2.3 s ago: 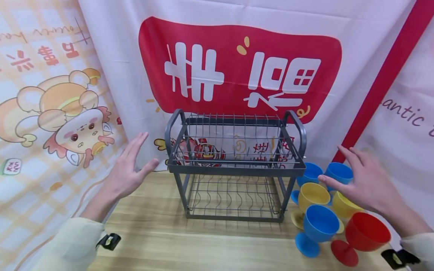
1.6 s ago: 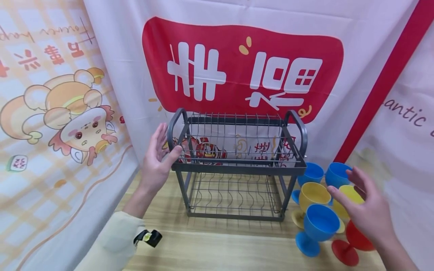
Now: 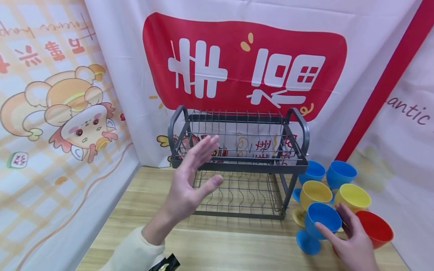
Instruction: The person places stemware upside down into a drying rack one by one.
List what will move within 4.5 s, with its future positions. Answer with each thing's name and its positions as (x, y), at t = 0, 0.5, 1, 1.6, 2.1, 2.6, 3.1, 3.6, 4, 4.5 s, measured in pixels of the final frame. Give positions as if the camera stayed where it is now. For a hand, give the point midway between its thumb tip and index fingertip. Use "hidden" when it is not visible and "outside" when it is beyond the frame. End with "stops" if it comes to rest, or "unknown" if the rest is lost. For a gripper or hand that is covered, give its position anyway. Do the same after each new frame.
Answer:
blue plastic goblet: (319, 226) (319, 226) (318, 225) (301, 227) (288, 229) (283, 230) (286, 217) (289, 212) (291, 215) (293, 216)
left hand: (213, 156) (240, 180) (258, 194) (275, 209) (277, 221) (272, 224) (265, 216) (261, 213) (265, 214) (268, 213)
right hand: (326, 210) (322, 217) (316, 220) (297, 225) (280, 229) (274, 231) (285, 225) (293, 215) (293, 213) (290, 213)

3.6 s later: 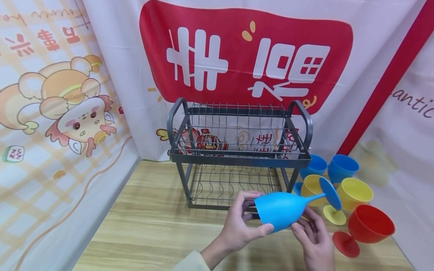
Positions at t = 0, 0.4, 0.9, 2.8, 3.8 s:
blue plastic goblet: (290, 208) (292, 211) (295, 212) (350, 96) (271, 108)
left hand: (262, 208) (266, 209) (269, 208) (173, 130) (173, 130)
right hand: (294, 210) (294, 208) (291, 208) (342, 96) (267, 106)

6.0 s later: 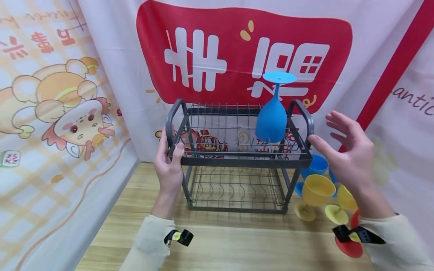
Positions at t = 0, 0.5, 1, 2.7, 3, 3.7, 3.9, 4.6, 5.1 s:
red plastic goblet: (354, 235) (354, 235) (354, 235) (371, 230) (362, 228) (334, 220) (321, 220) (273, 219) (260, 220)
left hand: (170, 134) (170, 134) (170, 134) (170, 134) (170, 134) (169, 138) (165, 150) (224, 203) (239, 210)
right hand: (317, 123) (360, 159) (373, 193) (366, 225) unknown

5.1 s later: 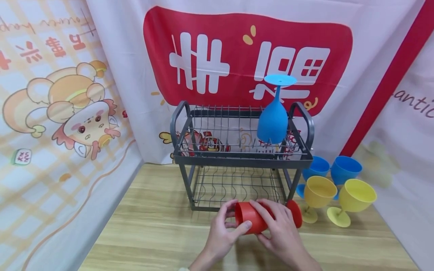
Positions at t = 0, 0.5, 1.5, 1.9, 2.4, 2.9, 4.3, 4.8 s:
red plastic goblet: (260, 217) (261, 216) (269, 210) (274, 214) (278, 216) (280, 216) (359, 175) (364, 147)
left hand: (241, 209) (245, 210) (246, 207) (252, 211) (255, 213) (256, 213) (164, 150) (176, 138)
right hand: (249, 218) (250, 219) (271, 217) (272, 215) (273, 215) (276, 214) (352, 172) (356, 142)

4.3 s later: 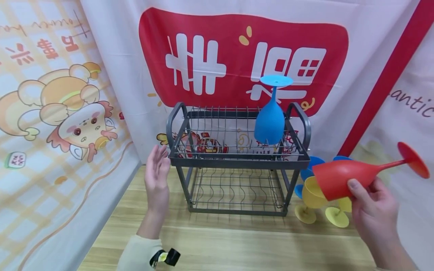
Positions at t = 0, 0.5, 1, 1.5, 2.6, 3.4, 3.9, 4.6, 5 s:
red plastic goblet: (356, 175) (360, 147) (310, 116) (246, 101) (234, 115) (236, 115) stops
left hand: (160, 152) (172, 139) stops
right hand: (349, 172) (353, 142) (303, 114) (240, 100) (228, 117) (230, 113) (239, 109) (305, 113) (344, 133)

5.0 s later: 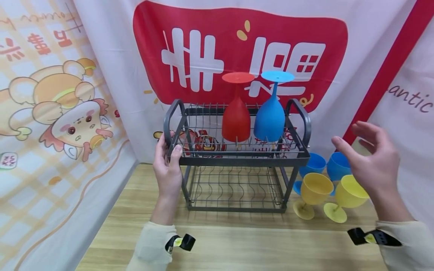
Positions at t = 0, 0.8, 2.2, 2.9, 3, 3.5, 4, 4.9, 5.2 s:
yellow plastic goblet: (348, 196) (348, 196) (347, 195) (363, 191) (362, 190) (327, 192) (295, 200) (262, 213) (262, 214)
left hand: (170, 137) (171, 137) (171, 138) (170, 137) (170, 138) (168, 155) (207, 189) (243, 209) (244, 210)
right hand: (343, 130) (360, 173) (345, 192) (359, 186) (356, 186) (323, 191) (282, 202) (252, 215) (250, 216)

